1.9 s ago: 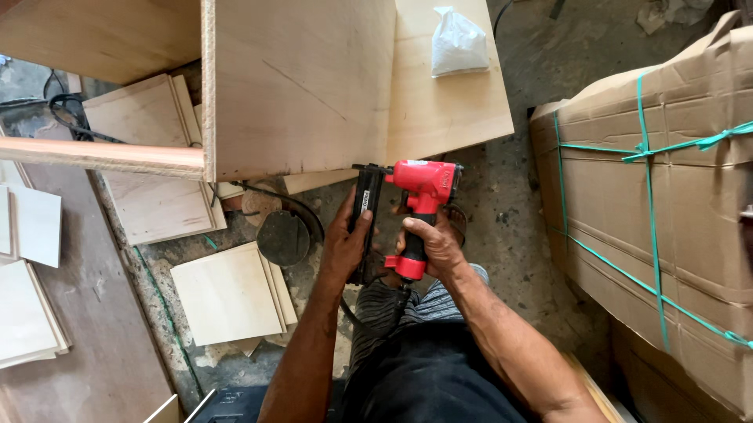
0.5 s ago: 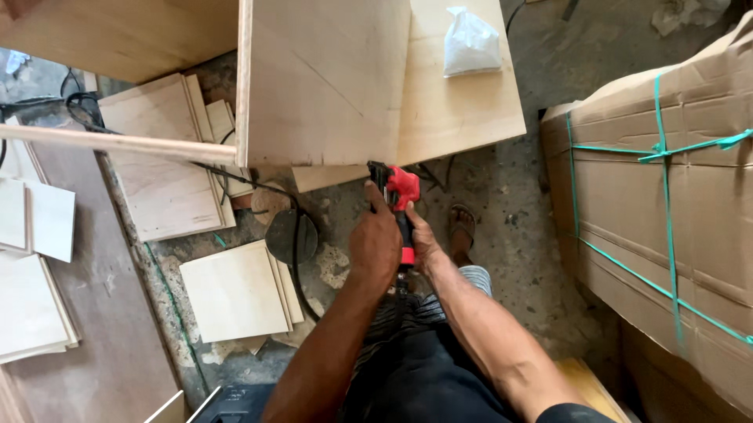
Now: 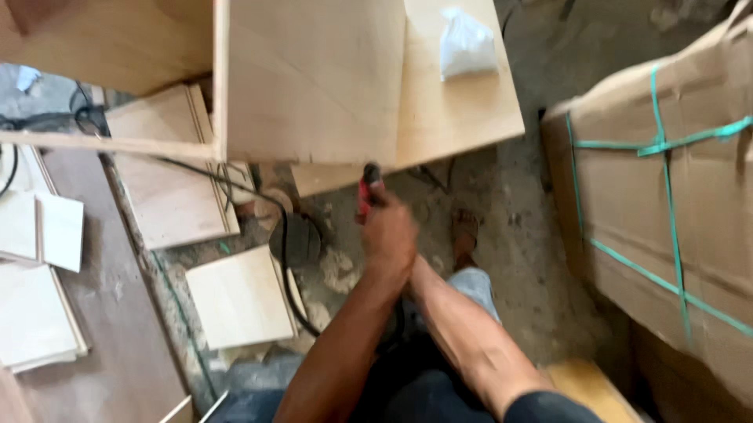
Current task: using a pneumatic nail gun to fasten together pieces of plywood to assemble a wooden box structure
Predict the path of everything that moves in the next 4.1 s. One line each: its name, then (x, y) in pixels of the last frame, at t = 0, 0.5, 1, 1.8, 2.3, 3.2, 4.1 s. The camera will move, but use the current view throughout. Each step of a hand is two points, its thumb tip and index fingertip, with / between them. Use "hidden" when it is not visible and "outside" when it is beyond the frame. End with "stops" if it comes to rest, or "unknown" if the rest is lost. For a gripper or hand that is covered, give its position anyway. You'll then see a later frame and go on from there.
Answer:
red and black pneumatic nail gun: (371, 197) (458, 227) (507, 227) (455, 211) (424, 206) (420, 205) (417, 205)
left hand: (394, 215)/(376, 189) (411, 238)/(411, 203) (458, 206)/(467, 190) (397, 213)/(400, 189) (369, 213)/(367, 194) (364, 211)/(362, 192) (356, 217)/(356, 194)
right hand: (415, 228)/(404, 241) (461, 230)/(448, 224) (499, 235)/(495, 220) (461, 209)/(461, 202) (425, 200)/(429, 201) (419, 201)/(422, 199) (418, 206)/(420, 200)

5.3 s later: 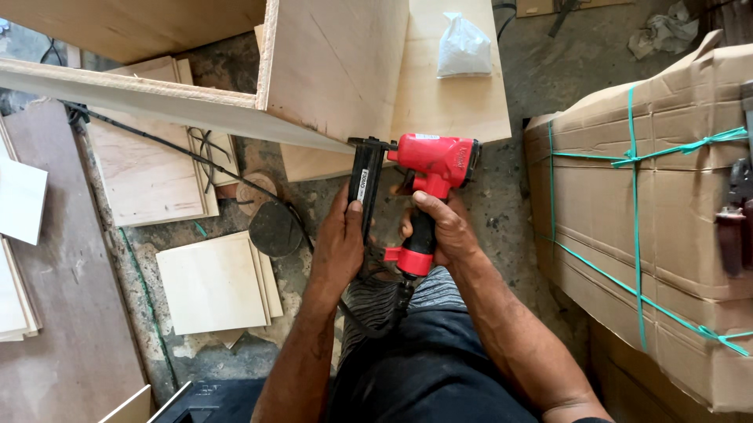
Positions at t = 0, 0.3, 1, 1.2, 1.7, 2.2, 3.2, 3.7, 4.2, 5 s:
red and black pneumatic nail gun: (413, 194) (414, 194) (413, 196) (412, 197) (411, 197) (414, 198) (368, 190) (426, 211) (414, 201) (411, 200)
left hand: (351, 201)/(350, 176) (351, 200)/(350, 175) (347, 204)/(349, 176) (345, 205)/(346, 177) (345, 203)/(345, 174) (347, 205)/(346, 176) (376, 226)/(363, 196) (364, 225)/(371, 191) (354, 220)/(361, 190) (351, 219)/(360, 193)
right hand: (416, 197)/(412, 189) (415, 198)/(411, 191) (415, 201)/(412, 196) (412, 200)/(411, 194) (412, 201)/(410, 194) (413, 202)/(410, 200) (388, 192)/(369, 205) (439, 217)/(430, 191) (423, 203)/(416, 181) (421, 206)/(412, 188)

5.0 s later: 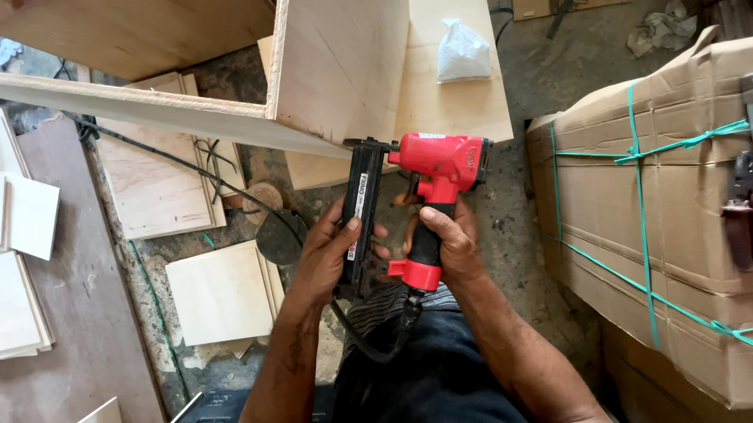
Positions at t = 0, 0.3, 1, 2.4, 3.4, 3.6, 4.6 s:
red and black pneumatic nail gun: (415, 201) (420, 203) (503, 214) (414, 203) stops
left hand: (357, 221)/(365, 195) (362, 222)/(368, 196) (456, 207)/(464, 181) (356, 220)/(366, 195) stops
right hand: (425, 206)/(416, 189) (429, 209)/(422, 189) (506, 222)/(503, 207) (418, 206)/(417, 188) (418, 207)/(416, 185) (418, 206)/(417, 184) (420, 212)/(418, 194)

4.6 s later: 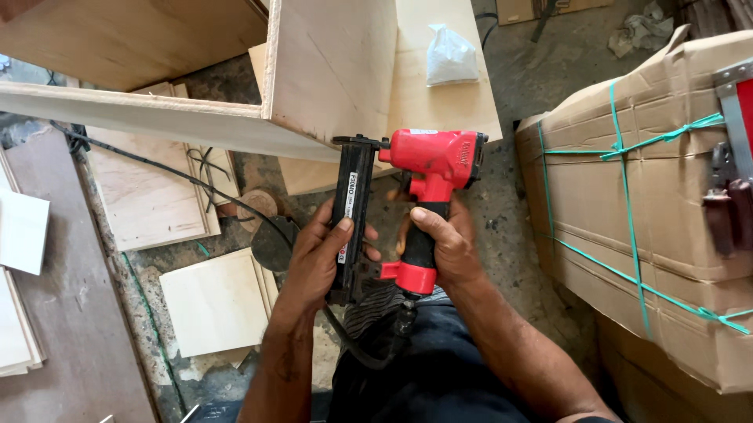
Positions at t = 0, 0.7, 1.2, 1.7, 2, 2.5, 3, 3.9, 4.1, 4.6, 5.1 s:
red and black pneumatic nail gun: (408, 200) (372, 204) (368, 199) (416, 210) (442, 213) (449, 215) (461, 220) (531, 228) (533, 229) (540, 229) (500, 222)
left hand: (348, 221)/(356, 196) (363, 222)/(338, 172) (364, 226)/(334, 185) (408, 268)/(392, 220) (432, 275)/(422, 222) (440, 276)/(430, 223) (442, 261)/(436, 205) (499, 212)/(509, 185) (500, 214)/(511, 186) (503, 223)/(516, 190) (477, 275)/(474, 211)
right hand: (413, 209)/(411, 192) (385, 209)/(378, 211) (362, 215)/(361, 212) (398, 229)/(400, 230) (429, 215)/(416, 222) (444, 216)/(424, 224) (451, 241)/(447, 235) (523, 246)/(519, 226) (522, 246)/(520, 227) (535, 250)/(535, 212) (491, 246)/(471, 209)

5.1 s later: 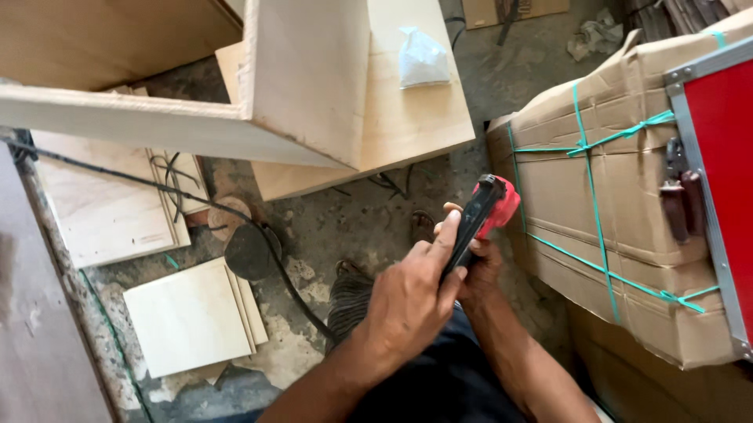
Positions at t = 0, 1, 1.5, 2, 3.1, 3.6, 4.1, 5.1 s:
red and black pneumatic nail gun: (480, 220) (423, 218) (393, 205) (389, 206) (389, 208) (409, 210) (402, 211) (421, 237)
left hand: (462, 273)/(457, 210) (367, 246)/(360, 194) (336, 234)/(330, 190) (330, 235)/(325, 190) (353, 247)/(329, 194) (398, 271)/(366, 209) (357, 245)/(339, 189) (348, 269)/(345, 215)
right hand: (472, 244)/(450, 208) (435, 240)/(422, 200) (402, 212)/(389, 192) (397, 214)/(383, 194) (409, 221)/(379, 214) (424, 225)/(393, 187) (419, 229)/(397, 196) (411, 275)/(411, 233)

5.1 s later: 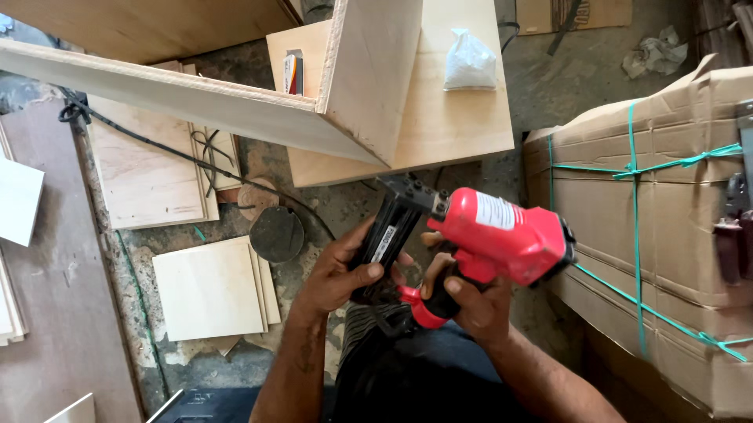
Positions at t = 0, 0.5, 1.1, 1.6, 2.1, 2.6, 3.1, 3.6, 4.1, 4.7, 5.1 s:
red and black pneumatic nail gun: (459, 244) (458, 258) (463, 247) (454, 235) (446, 229) (443, 225) (431, 211) (430, 209) (429, 212) (384, 204) (389, 199)
left hand: (382, 266)/(386, 213) (382, 274)/(391, 224) (385, 271)/(392, 219) (386, 260)/(388, 208) (381, 248)/(382, 201) (381, 247)/(381, 201) (370, 234)/(369, 189) (369, 233)/(369, 190) (368, 234)/(367, 191) (406, 244)/(360, 164) (414, 265)/(396, 186)
right hand: (444, 280)/(449, 238) (442, 292)/(427, 281) (452, 279)/(455, 237) (457, 257)/(452, 226) (455, 245)/(435, 218) (451, 239)/(433, 215) (440, 223)/(421, 201) (439, 225)/(425, 204) (437, 224)/(425, 203) (383, 223)/(377, 218) (391, 224)/(387, 222)

